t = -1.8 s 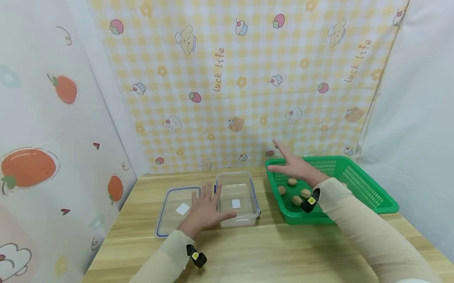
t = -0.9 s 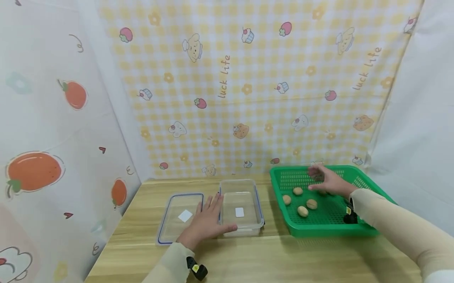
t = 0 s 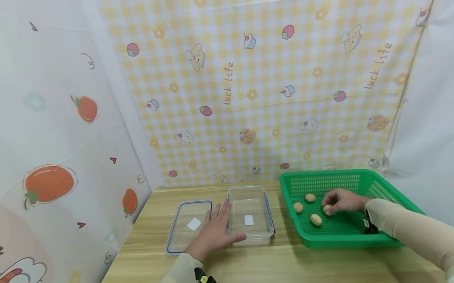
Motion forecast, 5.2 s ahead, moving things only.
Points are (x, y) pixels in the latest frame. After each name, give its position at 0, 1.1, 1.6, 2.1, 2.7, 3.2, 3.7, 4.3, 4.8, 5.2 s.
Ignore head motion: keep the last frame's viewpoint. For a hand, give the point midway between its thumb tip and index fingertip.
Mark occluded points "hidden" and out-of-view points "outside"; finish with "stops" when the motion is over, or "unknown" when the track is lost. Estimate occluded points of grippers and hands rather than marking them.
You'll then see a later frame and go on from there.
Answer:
light brown walnut: (327, 210) (287, 176) (265, 176) (253, 178) (240, 183) (236, 192) (236, 198) stops
right hand: (323, 211) (283, 175) (260, 176) (248, 178) (235, 182) (231, 191) (232, 197) (231, 195) (237, 172) (266, 163)

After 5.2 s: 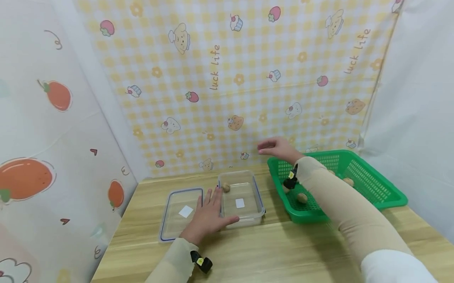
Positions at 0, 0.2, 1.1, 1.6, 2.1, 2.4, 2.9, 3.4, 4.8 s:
light brown walnut: (296, 179) (296, 179) (296, 179) (296, 179) (296, 179) (295, 178) (289, 164) (272, 155) (235, 176)
right hand: (255, 149) (265, 147) (292, 160) (292, 170) (292, 178) (292, 177) (286, 162) (269, 154) (230, 175)

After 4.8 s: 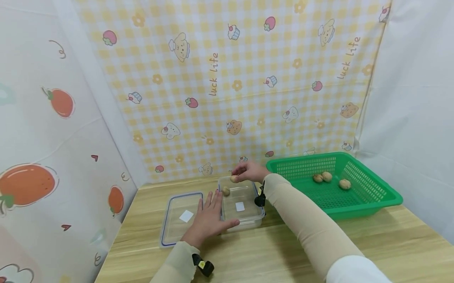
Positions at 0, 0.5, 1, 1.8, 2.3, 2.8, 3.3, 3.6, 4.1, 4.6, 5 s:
light brown walnut: (235, 178) (230, 183) (232, 183) (243, 193) stops
light brown walnut: (285, 190) (285, 190) (285, 190) (285, 190) (285, 190) (285, 190) (285, 190) (285, 190) (285, 191) (284, 175) (273, 168)
right hand: (230, 178) (227, 183) (228, 183) (235, 169) (257, 159) (275, 167) (279, 181) (279, 187) (281, 190) (281, 174) (269, 166)

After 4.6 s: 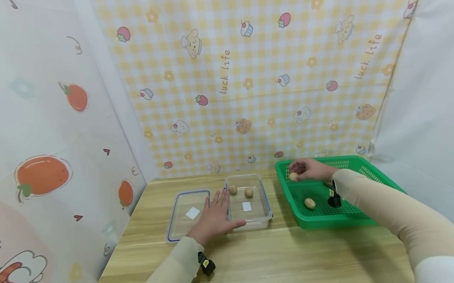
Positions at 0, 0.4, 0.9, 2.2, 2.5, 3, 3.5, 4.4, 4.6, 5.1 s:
light brown walnut: (294, 177) (282, 169) (260, 170) (242, 181) (243, 192) stops
right hand: (290, 175) (278, 167) (256, 168) (236, 179) (237, 178) (244, 165) (268, 161) (298, 183) (301, 186) (307, 200)

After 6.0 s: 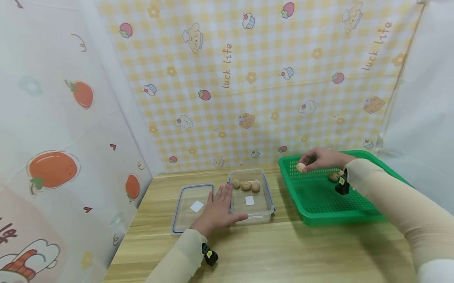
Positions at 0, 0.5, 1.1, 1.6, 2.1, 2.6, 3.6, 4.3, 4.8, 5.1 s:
light brown walnut: (302, 167) (277, 164) (248, 170) (240, 176) (235, 186) (239, 201) stops
right hand: (300, 170) (274, 166) (245, 171) (237, 176) (233, 185) (235, 180) (303, 145) (336, 154) (337, 163) (338, 172)

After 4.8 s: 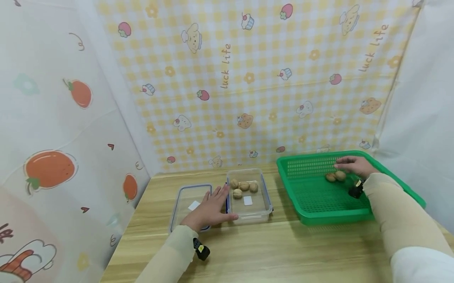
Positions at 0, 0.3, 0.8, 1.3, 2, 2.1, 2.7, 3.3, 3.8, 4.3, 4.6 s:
light brown walnut: (340, 175) (340, 176) (337, 171) (320, 156) (275, 157) (269, 158) (243, 178) (238, 190) stops
right hand: (335, 164) (335, 172) (334, 166) (317, 153) (272, 154) (266, 156) (238, 176) (233, 186) (247, 164) (289, 153) (307, 155)

